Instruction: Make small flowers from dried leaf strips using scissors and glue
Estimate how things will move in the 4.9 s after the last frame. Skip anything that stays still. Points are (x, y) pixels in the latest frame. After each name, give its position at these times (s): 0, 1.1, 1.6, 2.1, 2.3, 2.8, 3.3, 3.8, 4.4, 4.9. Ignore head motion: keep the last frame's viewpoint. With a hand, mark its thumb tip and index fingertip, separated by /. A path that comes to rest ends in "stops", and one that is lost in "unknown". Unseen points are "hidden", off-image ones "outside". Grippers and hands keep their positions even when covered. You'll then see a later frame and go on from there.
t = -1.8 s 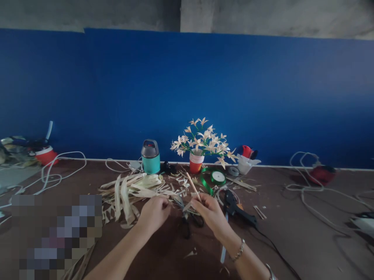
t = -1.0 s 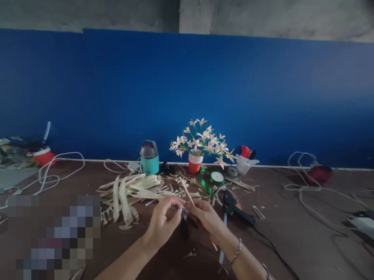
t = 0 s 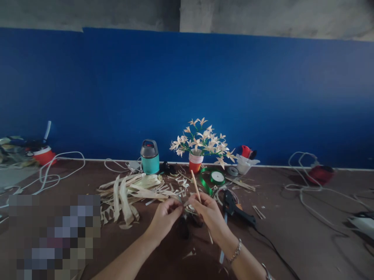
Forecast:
thin wooden stick: (201, 205) (194, 216) (194, 206) (194, 215) (194, 212) (193, 207) (194, 213) (207, 200) (214, 200) (213, 203)
small dried leaf strip: (184, 204) (176, 200) (176, 194) (175, 199) (175, 199) (177, 195) (176, 200) (177, 198) (175, 194) hidden
left hand: (184, 206)/(183, 212) (176, 201)/(176, 212) (174, 197)/(177, 206) (176, 200)/(179, 208) (176, 200)/(176, 211) (176, 199)/(178, 207) (177, 201)/(178, 211) (176, 200)/(176, 211) (172, 198)/(175, 196) (146, 191)/(154, 191)
right hand: (190, 197)/(190, 201) (186, 212)/(174, 198) (195, 198)/(190, 185) (185, 209)/(175, 198) (191, 216)/(177, 196) (191, 201)/(186, 189) (188, 212)/(175, 197) (201, 201)/(192, 184) (205, 195)/(205, 202) (207, 198)/(205, 202)

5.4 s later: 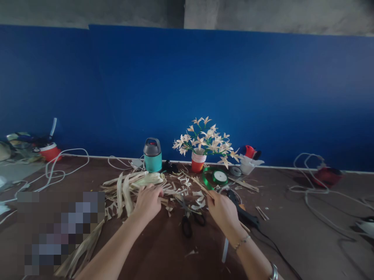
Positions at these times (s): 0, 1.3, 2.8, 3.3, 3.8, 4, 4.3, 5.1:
thin wooden stick: (216, 201) (201, 211) (197, 210) (197, 210) (199, 207) (203, 207) (203, 213) (195, 216)
black-handled scissors: (189, 212) (189, 212) (189, 212) (189, 212) (189, 212) (189, 212) (189, 212) (177, 207)
small dried leaf strip: hidden (183, 208) (186, 208) (186, 207) (183, 208) (178, 214) (178, 220) (178, 220)
left hand: (154, 199)/(163, 199) (181, 219)/(182, 216) (184, 208)/(181, 211) (185, 208)/(184, 211) (182, 207)/(182, 212) (175, 202)/(177, 210) (152, 202)/(164, 194) (155, 181)/(156, 183)
right hand: (211, 196)/(209, 201) (198, 216)/(192, 210) (188, 209)/(191, 217) (188, 206)/(193, 218) (191, 204)/(195, 216) (200, 204)/(194, 208) (200, 209)/(192, 207) (192, 221)/(184, 210)

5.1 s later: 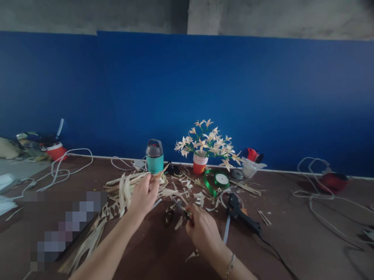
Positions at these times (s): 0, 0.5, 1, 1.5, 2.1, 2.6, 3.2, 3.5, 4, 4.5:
thin wooden stick: (196, 219) (195, 222) (195, 227) (195, 233) stops
black-handled scissors: (178, 208) (176, 209) (176, 212) (189, 200) (194, 199) (192, 202) (197, 194) (191, 200) (179, 208) (181, 208)
wide dried leaf: (151, 187) (152, 204) (161, 196) (165, 195) (159, 165) (178, 198) (174, 193) (163, 187) stops
left hand: (156, 181)/(157, 184) (172, 189)/(171, 195) (177, 188)/(167, 175) (166, 201)/(164, 204) (168, 162)/(169, 159) (184, 190)/(186, 189) (176, 194)/(176, 192) (165, 185)/(165, 182) (163, 183)/(162, 180) (164, 184)/(164, 183)
right hand: (192, 223)/(185, 211) (181, 223)/(178, 211) (187, 210)/(179, 205) (190, 209)/(187, 198) (190, 206)/(192, 197) (184, 213)/(192, 203) (191, 202)/(198, 196) (191, 204)/(193, 203) (186, 218)/(185, 217) (186, 216)/(185, 216)

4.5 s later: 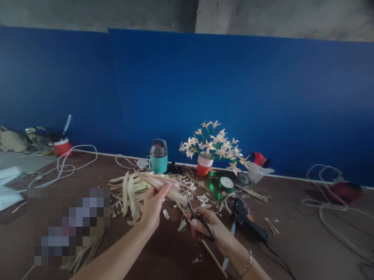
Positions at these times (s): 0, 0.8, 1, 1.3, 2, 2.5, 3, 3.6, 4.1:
black-handled scissors: (194, 215) (195, 215) (194, 215) (194, 217) (194, 220) (194, 222) (194, 225) stops
left hand: (169, 185)/(169, 184) (169, 185)/(168, 183) (169, 185)/(168, 184) (170, 184)/(169, 184) (170, 185)/(170, 185) (171, 186)/(170, 186) (172, 188)/(171, 188) (173, 190)/(171, 189) (174, 191)/(171, 191)
right hand: (191, 220)/(190, 220) (191, 220)/(190, 221) (190, 221)/(189, 222) (190, 225)/(190, 224) (191, 230)/(190, 228) (190, 234)/(190, 232) (189, 237)/(191, 236) (190, 240)/(193, 238) (191, 242)/(193, 239)

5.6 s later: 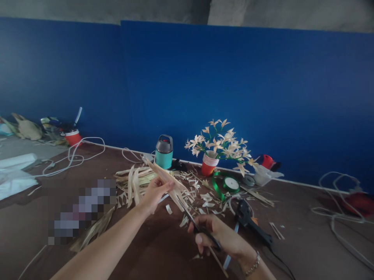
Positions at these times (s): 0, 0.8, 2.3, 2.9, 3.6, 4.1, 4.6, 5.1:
black-handled scissors: (195, 226) (206, 203) (213, 204) (211, 224) stops
wide dried leaf: (168, 182) (173, 185) stops
left hand: (174, 182)/(173, 182) (178, 183)/(178, 186) (184, 194)/(184, 195) (181, 193)/(182, 195) (184, 198)/(184, 199) stops
right hand: (194, 240)/(191, 234) (200, 209)/(201, 206) (200, 208)/(204, 201) (207, 236)/(204, 231) (208, 239)/(205, 235) (208, 238)/(205, 234) (207, 239)/(205, 235) (206, 236)/(206, 234)

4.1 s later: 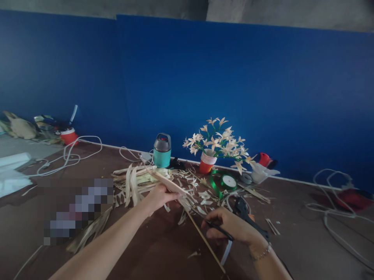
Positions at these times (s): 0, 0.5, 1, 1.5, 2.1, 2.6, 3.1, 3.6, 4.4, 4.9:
black-handled scissors: (208, 223) (208, 224) (209, 222) (210, 220) (209, 219) (208, 219) (206, 218) (205, 217) (200, 227) (176, 247)
wide dried leaf: (172, 187) (172, 186) (171, 185) (171, 184) (170, 184) (170, 185) (170, 185) (172, 186) (162, 178) (171, 181)
left hand: (181, 196)/(182, 196) (181, 196)/(182, 197) (181, 195)/(182, 196) (182, 193)/(183, 194) (183, 194)/(185, 193) (183, 193)/(184, 194) (184, 193)/(184, 194) (184, 193)/(184, 194) (175, 184)/(175, 184) (179, 188)/(180, 191)
right hand: (205, 235)/(203, 231) (205, 237)/(203, 233) (204, 234)/(203, 231) (203, 232)/(204, 229) (203, 230)/(203, 228) (202, 230)/(202, 227) (198, 228)/(201, 226) (197, 229)/(200, 226) (196, 238)/(199, 232) (178, 275)/(174, 242)

